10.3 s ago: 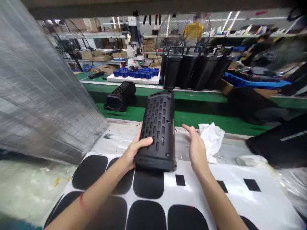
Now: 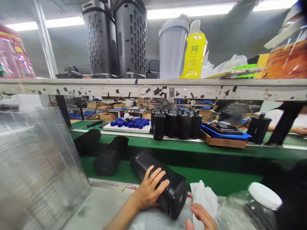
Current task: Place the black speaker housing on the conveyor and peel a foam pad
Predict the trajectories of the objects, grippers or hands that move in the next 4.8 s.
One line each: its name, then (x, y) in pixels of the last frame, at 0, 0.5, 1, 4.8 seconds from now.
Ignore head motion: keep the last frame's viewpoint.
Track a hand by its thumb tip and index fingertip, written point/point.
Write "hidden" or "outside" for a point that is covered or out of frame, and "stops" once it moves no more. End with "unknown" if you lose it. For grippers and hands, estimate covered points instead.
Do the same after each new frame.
black speaker housing: (159, 183) (153, 169) (153, 168) (195, 187)
left hand: (165, 196)/(168, 181) (145, 178)/(157, 164) (143, 180)/(160, 163) outside/(170, 161)

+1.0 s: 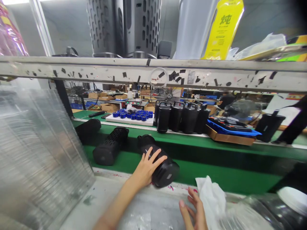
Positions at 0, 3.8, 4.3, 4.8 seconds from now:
black speaker housing: (158, 162) (212, 187) (172, 178) (170, 161)
left hand: (148, 172)/(166, 157) outside/(181, 157) (179, 174)/(167, 156) unknown

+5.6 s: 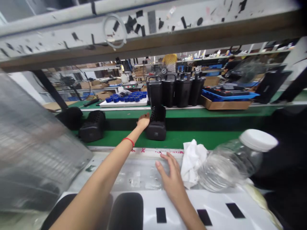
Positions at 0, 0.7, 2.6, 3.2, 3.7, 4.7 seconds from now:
black speaker housing: (93, 126) (92, 122) (86, 122) stops
left hand: (150, 116)/(146, 114) (103, 127)/(98, 120) outside/(107, 229) outside outside outside
right hand: (158, 161)/(160, 156) (153, 166)/(155, 161) unknown

